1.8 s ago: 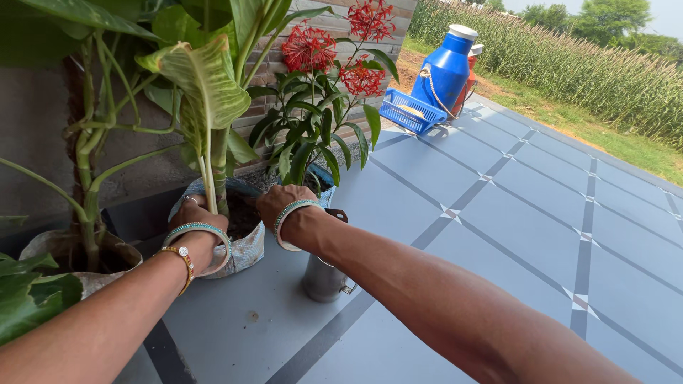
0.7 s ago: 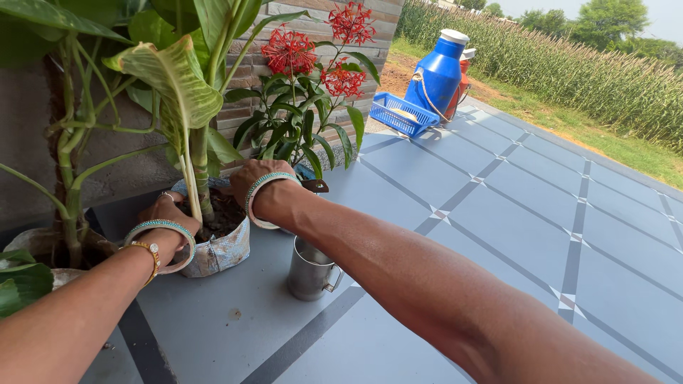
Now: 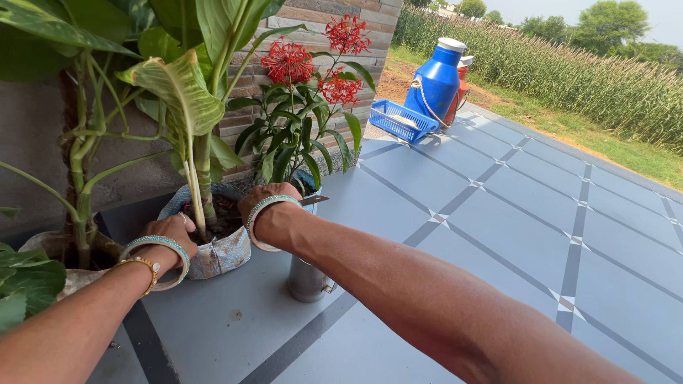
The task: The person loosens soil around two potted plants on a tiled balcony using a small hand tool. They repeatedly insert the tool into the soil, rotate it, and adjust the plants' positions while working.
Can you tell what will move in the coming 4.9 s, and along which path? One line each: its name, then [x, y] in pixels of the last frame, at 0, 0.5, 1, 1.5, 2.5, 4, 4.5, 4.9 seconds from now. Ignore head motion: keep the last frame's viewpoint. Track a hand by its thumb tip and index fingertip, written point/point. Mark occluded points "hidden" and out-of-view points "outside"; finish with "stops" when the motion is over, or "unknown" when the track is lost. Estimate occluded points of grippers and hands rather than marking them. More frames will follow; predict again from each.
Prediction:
flat rusty metal hand tool: [280, 207] [243, 216] [252, 213] [253, 217] [279, 215] [268, 191] [248, 198] [219, 234]
left hand: [188, 249]/[190, 229] [160, 261]/[168, 233] [157, 264]/[162, 228] [167, 258]/[160, 227] [178, 263]/[204, 248] [189, 266]/[201, 249] [179, 251]/[182, 237] [179, 245]/[187, 251]
right hand: [268, 227]/[261, 215] [212, 220]/[210, 216] [213, 230]/[215, 218] [218, 233]/[220, 227] [260, 222]/[271, 221] [251, 199]/[245, 188] [225, 213]/[221, 203] [202, 236]/[204, 223]

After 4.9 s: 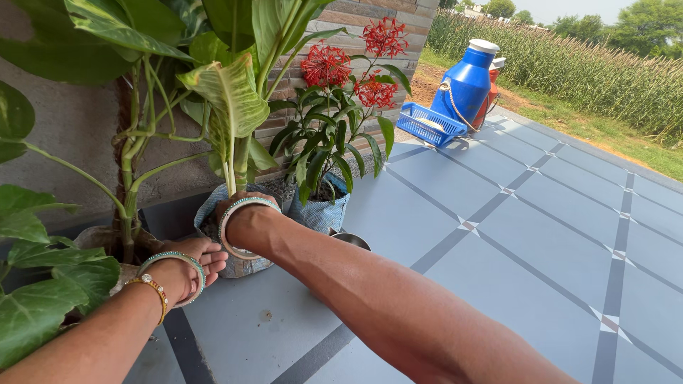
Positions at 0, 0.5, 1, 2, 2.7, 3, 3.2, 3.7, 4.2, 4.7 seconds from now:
flat rusty metal hand tool: [249, 233] [212, 278] hidden hidden hidden hidden [185, 234] [189, 226] [192, 219] [189, 218]
left hand: [210, 243]/[217, 249] [228, 234]/[232, 241] [185, 237]/[183, 244] [189, 220]/[191, 220] [190, 213]/[195, 212] [180, 241]/[181, 245] [180, 232]/[180, 234] [206, 215]/[198, 211] [184, 225]/[185, 231] [181, 226]/[176, 226]
right hand: [233, 235]/[235, 222] [209, 246]/[221, 256] [272, 210]/[273, 227] [268, 227]/[277, 238] [280, 230]/[283, 237] [283, 230]/[288, 238] [280, 227]/[285, 237] [284, 235]/[288, 242] [284, 229]/[288, 239] [274, 232]/[280, 243]

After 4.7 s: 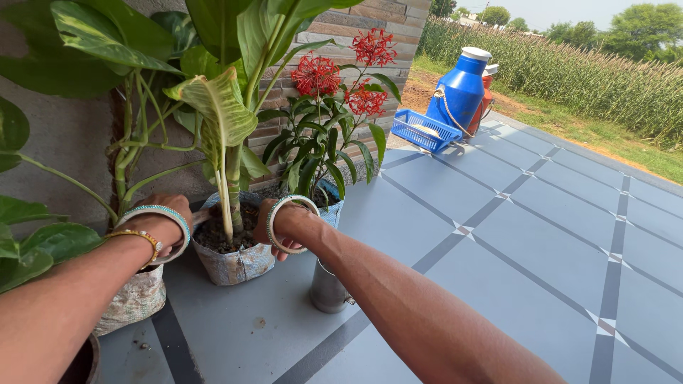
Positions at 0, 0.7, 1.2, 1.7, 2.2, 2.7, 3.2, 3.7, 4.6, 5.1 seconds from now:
flat rusty metal hand tool: [184, 223] [171, 236] [166, 233] [128, 213] [169, 238] [184, 245] [186, 219] [170, 246] [173, 248] [263, 265]
left hand: [175, 231]/[171, 231] [167, 235]/[171, 240] [166, 228]/[165, 236] [179, 225]/[173, 234] [210, 228]/[213, 230] [231, 230]/[229, 230] [230, 211]/[227, 211] [222, 240]/[221, 238] [207, 242]/[208, 242] [254, 232]/[253, 240]
right hand: [267, 236]/[273, 248] [271, 237]/[278, 246] [270, 237]/[280, 244] [275, 231]/[281, 241] [279, 234]/[286, 242] [277, 233]/[284, 245] [293, 229]/[298, 241] [295, 229]/[299, 239] [290, 229]/[296, 239] [261, 240]/[276, 257]

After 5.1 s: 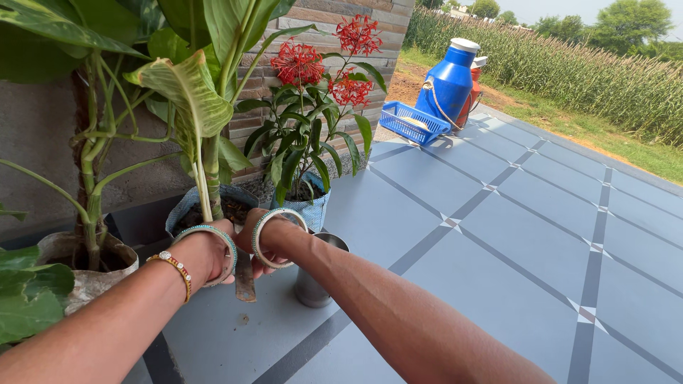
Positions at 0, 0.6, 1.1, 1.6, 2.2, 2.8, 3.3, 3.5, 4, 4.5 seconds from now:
flat rusty metal hand tool: [243, 267] [277, 246] [281, 218] [286, 188] [271, 197] [269, 193] [288, 202] [287, 202] [265, 206] [275, 201]
left hand: [234, 232]/[234, 240] [210, 227]/[210, 233] [206, 225]/[208, 211] [209, 223]/[212, 211] [207, 216]/[209, 220] [203, 230]/[205, 221] [191, 239]/[201, 231] [195, 248]/[201, 247] [189, 258]/[203, 251] [199, 236]/[196, 249]
right hand: [240, 241]/[256, 258] [269, 232]/[281, 230] [266, 233]/[266, 228] [263, 197]/[259, 190] [252, 212]/[252, 204] [252, 215]/[248, 206] [271, 215]/[272, 212] [260, 213]/[267, 204] [237, 212]/[237, 205] [253, 202]/[253, 195]

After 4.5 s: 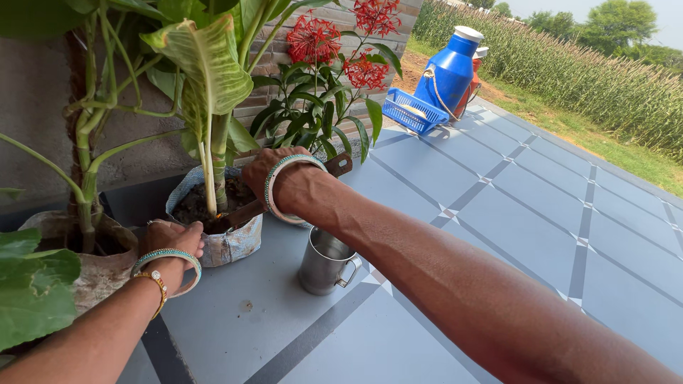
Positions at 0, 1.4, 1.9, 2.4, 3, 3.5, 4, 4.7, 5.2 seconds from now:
flat rusty metal hand tool: [286, 192] [304, 178] [313, 175] [290, 185] [292, 173] [301, 179] [294, 190] [293, 190] [258, 202]
left hand: [199, 226]/[195, 239] [202, 212]/[187, 204] [208, 196]/[190, 184] [219, 187]/[195, 179] [213, 193]/[195, 184] [213, 199]/[200, 187] [208, 206]/[197, 191] [207, 209]/[201, 203] [163, 218]/[163, 212]
right hand: [264, 193]/[262, 185] [276, 184]/[279, 177] [264, 199]/[281, 178] [277, 212]/[267, 202] [259, 186]/[248, 178] [271, 199]/[255, 193] [274, 222]/[263, 210] [272, 222]/[257, 207] [234, 234]/[217, 219]

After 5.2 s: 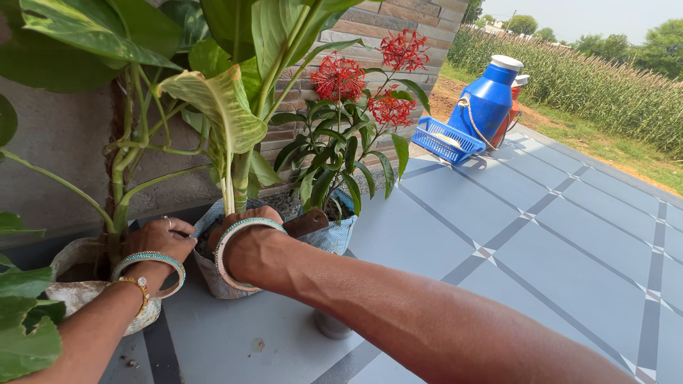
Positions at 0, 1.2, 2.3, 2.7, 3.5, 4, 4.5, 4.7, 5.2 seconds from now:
flat rusty metal hand tool: [275, 234] [262, 244] [301, 210] [310, 215] [311, 220] [329, 236] [368, 203] [396, 197] [425, 191]
left hand: [191, 243]/[191, 236] [184, 256]/[192, 234] [214, 237]/[201, 234] [225, 223]/[213, 209] [229, 229]/[208, 206] [240, 235]/[225, 234] [265, 226]/[255, 223] [269, 220]/[260, 212] [303, 217]/[304, 208]
right hand: [249, 267]/[235, 249] [242, 280]/[225, 261] [289, 246]/[268, 234] [294, 240]/[282, 228] [292, 244]/[284, 234] [290, 243]/[284, 235] [349, 205]/[326, 207] [375, 204]/[357, 210] [413, 197]/[394, 198]

